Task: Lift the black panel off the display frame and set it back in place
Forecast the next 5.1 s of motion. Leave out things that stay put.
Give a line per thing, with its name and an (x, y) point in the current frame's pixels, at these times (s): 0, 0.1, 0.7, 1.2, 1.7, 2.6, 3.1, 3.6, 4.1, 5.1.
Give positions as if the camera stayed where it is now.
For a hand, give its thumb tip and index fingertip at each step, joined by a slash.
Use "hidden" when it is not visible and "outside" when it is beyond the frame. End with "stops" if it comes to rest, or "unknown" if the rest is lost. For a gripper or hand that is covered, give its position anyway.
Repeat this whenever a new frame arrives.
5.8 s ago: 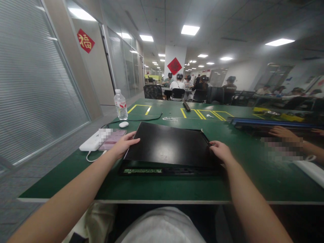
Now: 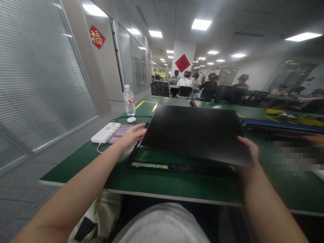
flat black display panel: (196, 131) (193, 131) (187, 125) (182, 137) stops
left hand: (146, 132)/(146, 125) (147, 134)/(146, 125) (146, 132)/(143, 123) (148, 139)/(146, 130) (150, 142)/(147, 131) stops
right hand: (235, 138)/(232, 136) (232, 139)/(230, 134) (224, 138)/(226, 131) (218, 143)/(216, 139) (217, 144)/(215, 139) (216, 145)/(214, 140) (216, 145)/(214, 139) (216, 145)/(214, 140) (215, 145)/(214, 141) (221, 144)/(222, 141)

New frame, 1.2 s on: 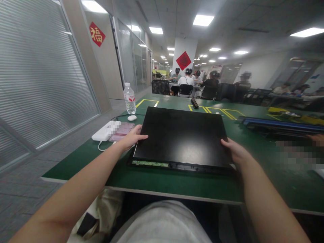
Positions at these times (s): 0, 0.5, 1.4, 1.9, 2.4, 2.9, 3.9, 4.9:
right hand: (219, 142)/(218, 137) (218, 142)/(216, 137) (217, 143)/(215, 138) (217, 143)/(215, 138) (217, 143)/(215, 138) (216, 144)/(215, 139) (222, 142)/(223, 140) (224, 144)/(226, 138)

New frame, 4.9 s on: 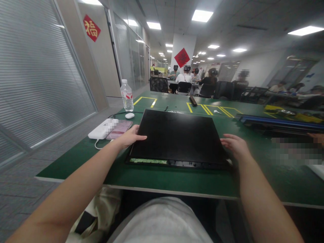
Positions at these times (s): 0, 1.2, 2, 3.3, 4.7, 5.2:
left hand: (149, 138)/(145, 129) (141, 128)/(142, 123) (145, 132)/(145, 128) (145, 136)/(143, 128) stops
right hand: (222, 141)/(224, 136) (225, 133)/(220, 134) (223, 134)/(221, 138) (220, 135)/(219, 139) (218, 141)/(218, 142) (217, 141)/(218, 142)

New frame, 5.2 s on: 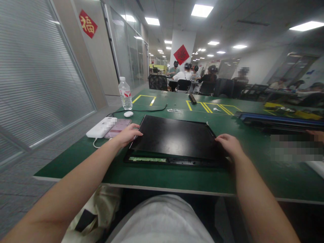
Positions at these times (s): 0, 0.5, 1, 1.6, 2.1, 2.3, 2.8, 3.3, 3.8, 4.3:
left hand: (143, 135)/(141, 128) (145, 132)/(141, 128) (143, 132)/(142, 129) (142, 137)/(142, 134) (142, 136)/(142, 135) (143, 136)/(144, 131) (144, 152)/(151, 137) (142, 156)/(154, 139) (143, 154)/(154, 141) (146, 139)/(148, 132)
right hand: (216, 139)/(217, 140) (217, 139)/(216, 140) (216, 139)/(216, 140) (215, 139)/(216, 139) (216, 140)/(216, 140) (216, 139)/(216, 139) (211, 142)/(207, 137) (211, 141)/(208, 138) (212, 141)/(208, 138) (220, 140)/(218, 138)

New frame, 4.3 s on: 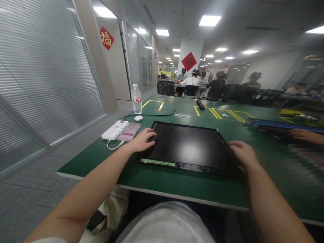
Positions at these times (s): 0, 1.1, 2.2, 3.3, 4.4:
flat black display panel: (186, 145) (184, 142) (184, 139) (185, 141) (186, 136)
left hand: (155, 143)/(157, 136) (151, 136)/(154, 127) (156, 138)/(155, 130) (157, 139)/(155, 130) (157, 131)/(156, 119)

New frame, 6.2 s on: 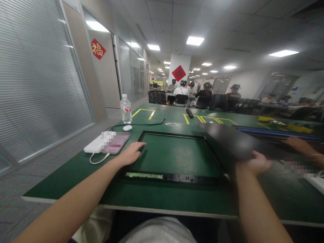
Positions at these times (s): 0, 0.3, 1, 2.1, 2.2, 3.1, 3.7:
flat black display panel: hidden (233, 143) (230, 144) (225, 143) (225, 143) (225, 141) (200, 138)
left hand: (138, 153)/(146, 145) (136, 152)/(145, 145) (136, 153)/(146, 149) (136, 154)/(147, 150) (135, 154)/(147, 150) (138, 153)/(148, 150) (138, 135)/(142, 135)

